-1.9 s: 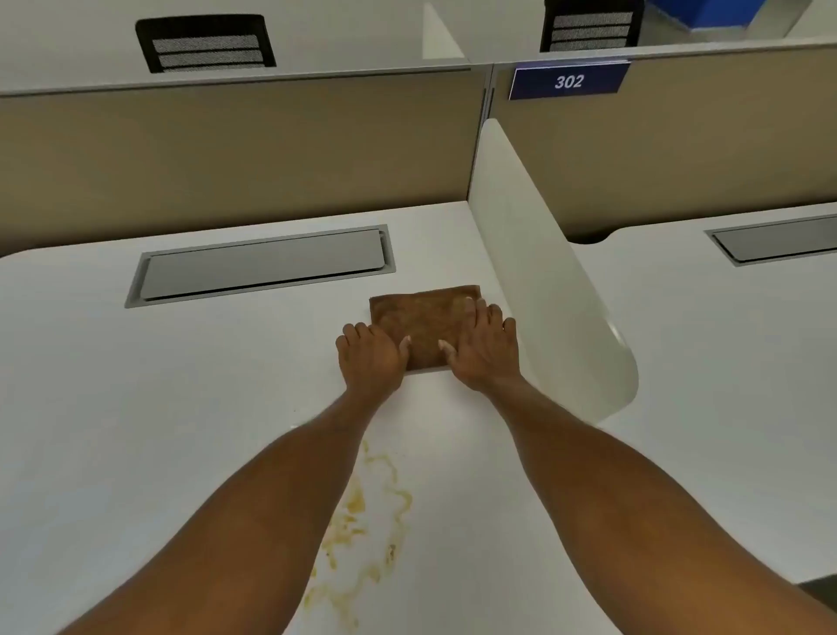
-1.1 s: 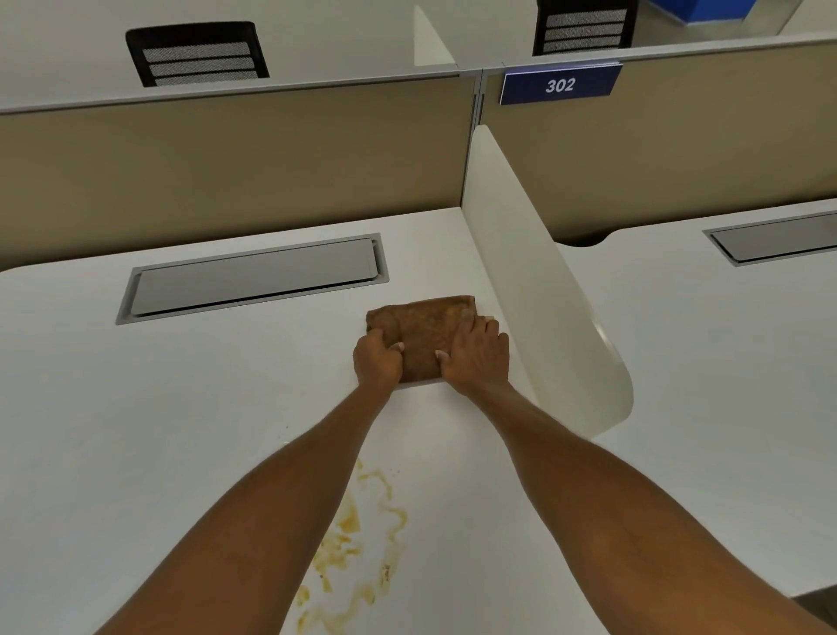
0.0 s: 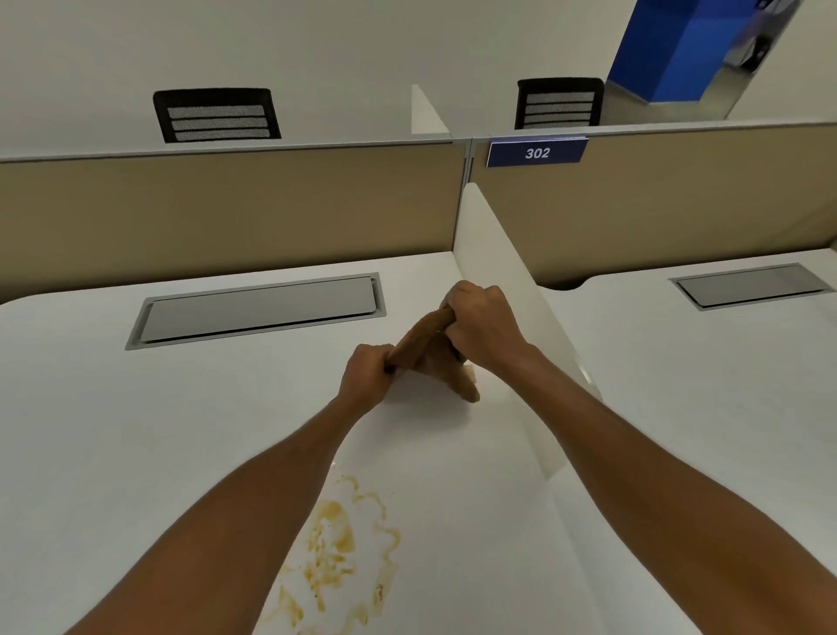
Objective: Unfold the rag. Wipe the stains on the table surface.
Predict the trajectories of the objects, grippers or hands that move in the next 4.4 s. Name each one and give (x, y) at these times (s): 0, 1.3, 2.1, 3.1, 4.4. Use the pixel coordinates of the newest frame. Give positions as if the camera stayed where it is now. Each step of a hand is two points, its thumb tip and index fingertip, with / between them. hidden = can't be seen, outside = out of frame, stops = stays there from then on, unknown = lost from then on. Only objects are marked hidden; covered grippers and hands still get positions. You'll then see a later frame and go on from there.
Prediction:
brown rag: (433, 351) (319, 523) (321, 520) (316, 516) outside
left hand: (395, 365)/(396, 374) (243, 482)/(244, 456) (207, 517)/(189, 484) (188, 510)/(182, 478) (184, 526)/(166, 501)
right hand: (457, 317)/(449, 317) (367, 465)/(382, 434) (243, 506)/(276, 449) (221, 504)/(249, 455) outside/(398, 584)

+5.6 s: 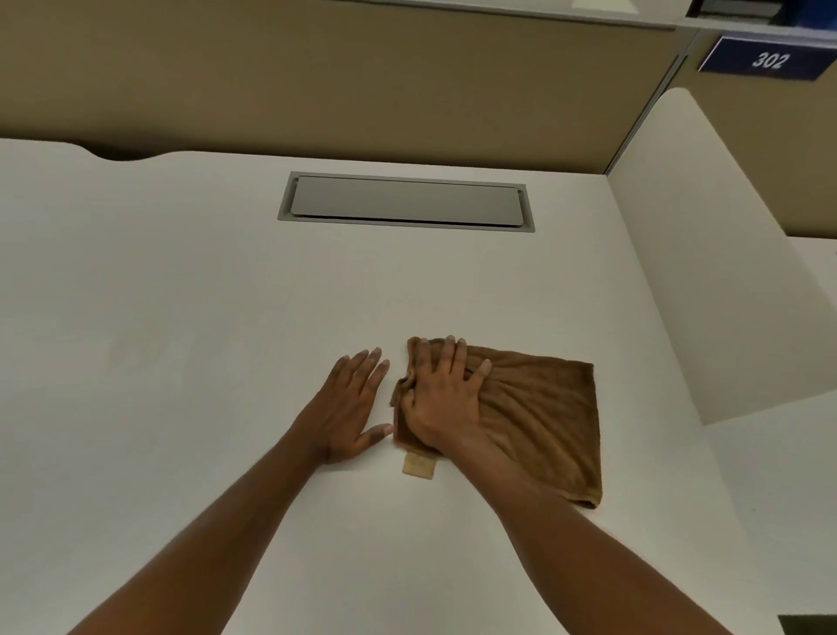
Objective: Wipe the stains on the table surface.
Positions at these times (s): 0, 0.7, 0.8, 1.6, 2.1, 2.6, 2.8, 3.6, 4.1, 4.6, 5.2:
brown rag: (504, 412) (514, 490) (532, 488) (522, 455) (495, 421) (531, 516) (572, 504) (485, 423) (543, 515) (612, 402) (503, 396)
left hand: (393, 419)/(382, 362) (382, 472)/(356, 422) (383, 469)/(356, 421) (381, 456)/(359, 409) (379, 453)/(358, 407) stops
right hand: (409, 383)/(426, 340) (439, 512)/(458, 456) (463, 502)/(483, 453) (437, 462)/(444, 415) (412, 395)/(428, 354) (464, 543)/(479, 478) (504, 507)/(529, 458) (396, 434)/(407, 380) (483, 538)/(504, 480) (536, 365)/(564, 345) (419, 390)/(437, 351)

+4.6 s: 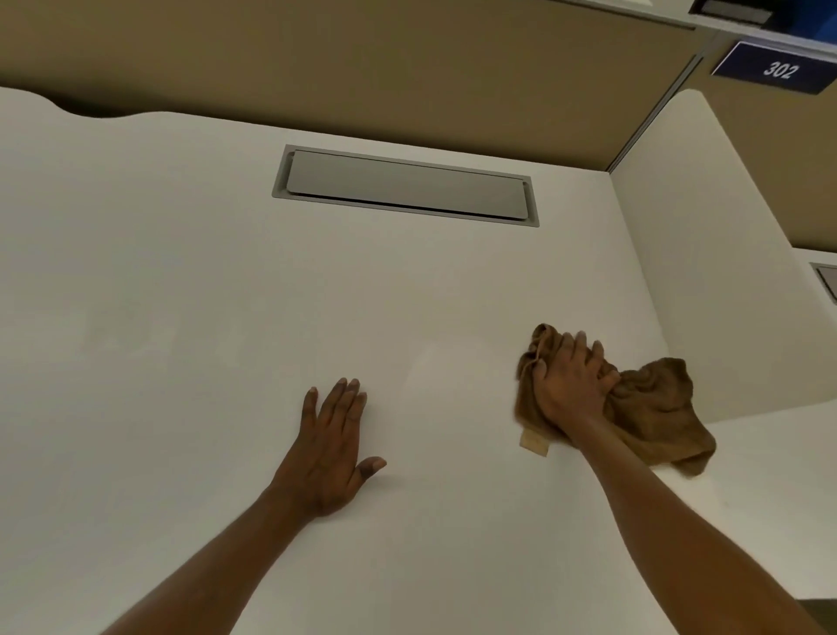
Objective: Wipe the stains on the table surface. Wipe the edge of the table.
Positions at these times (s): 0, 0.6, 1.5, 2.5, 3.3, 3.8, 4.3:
brown rag: (612, 403) (508, 394) (461, 528) outside outside outside outside
left hand: (384, 451)/(356, 399) (384, 449)/(358, 397) (409, 510)/(389, 479) outside outside outside outside
right hand: (539, 364)/(566, 344) (423, 386)/(441, 346) (458, 493)/(439, 429) outside outside outside outside

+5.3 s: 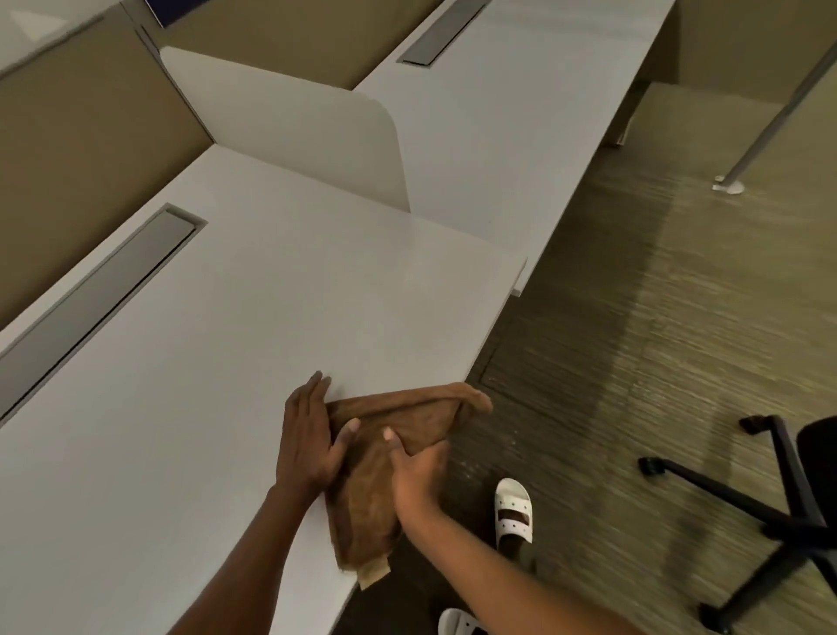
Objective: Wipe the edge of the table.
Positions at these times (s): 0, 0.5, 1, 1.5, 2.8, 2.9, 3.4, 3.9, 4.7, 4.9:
brown rag: (388, 465) (398, 449) (429, 392) (474, 311) (427, 397) (427, 396) (470, 325) (481, 297) (434, 395) (438, 385)
left hand: (356, 415)/(332, 378) (352, 413)/(330, 379) (358, 408)/(331, 381) (354, 406)/(329, 386) (357, 409)/(329, 384) (357, 407)/(329, 384) (404, 331)/(382, 307) (429, 301)/(418, 273) (412, 295)/(411, 276) (413, 296)/(411, 277)
right hand: (388, 431)/(424, 427) (408, 406)/(438, 406) (442, 348)/(474, 362) (499, 266)/(522, 288) (435, 383)/(463, 384) (434, 381)/(463, 382) (485, 282)/(516, 293) (505, 261)/(526, 269) (448, 369)/(475, 364) (461, 354)/(485, 352)

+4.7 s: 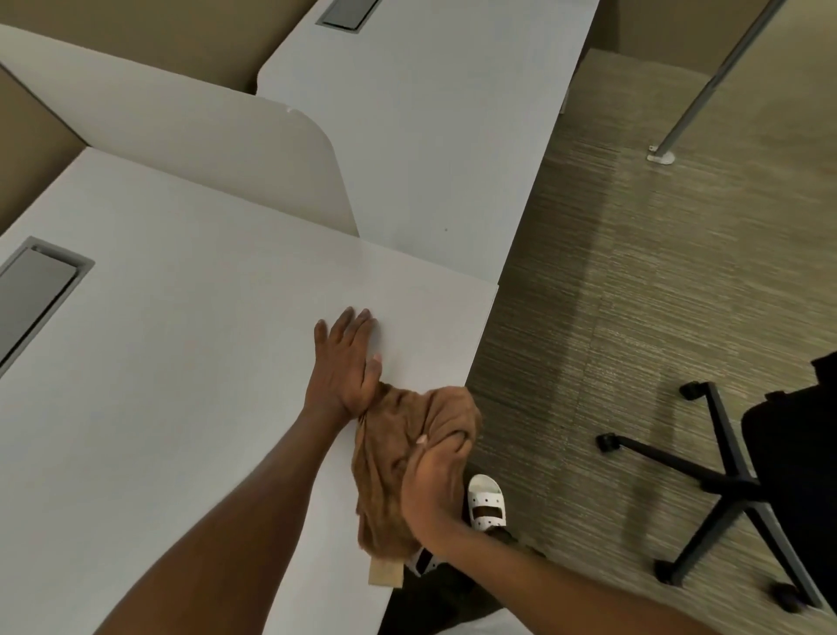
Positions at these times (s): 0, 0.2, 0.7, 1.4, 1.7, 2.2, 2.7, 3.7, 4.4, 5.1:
brown rag: (412, 465) (414, 451) (474, 357) (438, 245) (416, 269) (414, 275) (450, 291) (413, 281) (435, 287) (455, 297)
left hand: (374, 352)/(369, 321) (376, 352)/(369, 321) (391, 329)/(371, 315) (391, 266)/(351, 259) (384, 270)/(348, 263) (386, 268)/(349, 262) (385, 273)/(348, 261) (386, 282)/(350, 263) (380, 275)/(347, 261) (377, 273)/(346, 261)
right hand: (425, 435)/(453, 419) (437, 413)/(462, 403) (500, 302)/(509, 288) (419, 192)/(410, 203) (373, 217)/(364, 238) (365, 237)/(365, 243) (423, 256)/(418, 269) (381, 241)/(382, 261) (395, 247)/(397, 268) (439, 269)/(442, 287)

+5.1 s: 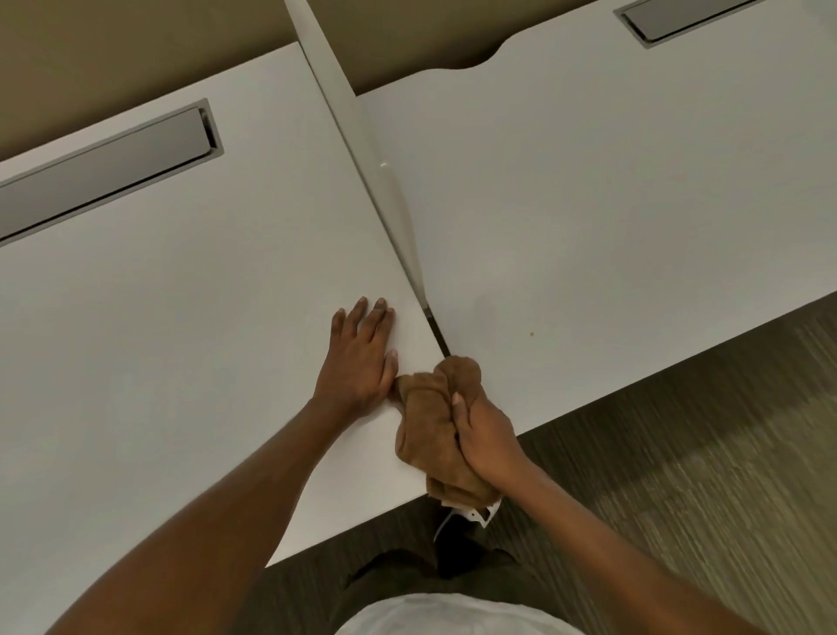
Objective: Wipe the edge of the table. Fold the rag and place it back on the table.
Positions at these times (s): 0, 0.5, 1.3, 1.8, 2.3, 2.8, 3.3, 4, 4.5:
brown rag: (445, 432) (429, 388) (444, 431) (442, 429) (429, 391) (449, 433) (445, 474) outside outside
left hand: (395, 348)/(386, 310) (396, 348)/(390, 312) (386, 346)/(387, 313) (386, 346)/(387, 313) (391, 343)/(385, 319) (423, 383)/(416, 372) (455, 486)/(433, 455) outside outside
right hand: (453, 393)/(446, 408) (421, 318)/(417, 325) (452, 387)/(446, 404) (447, 376)/(441, 389) (426, 331)/(426, 347) (450, 379)/(450, 401) (472, 440)/(464, 429) outside/(269, 576) outside

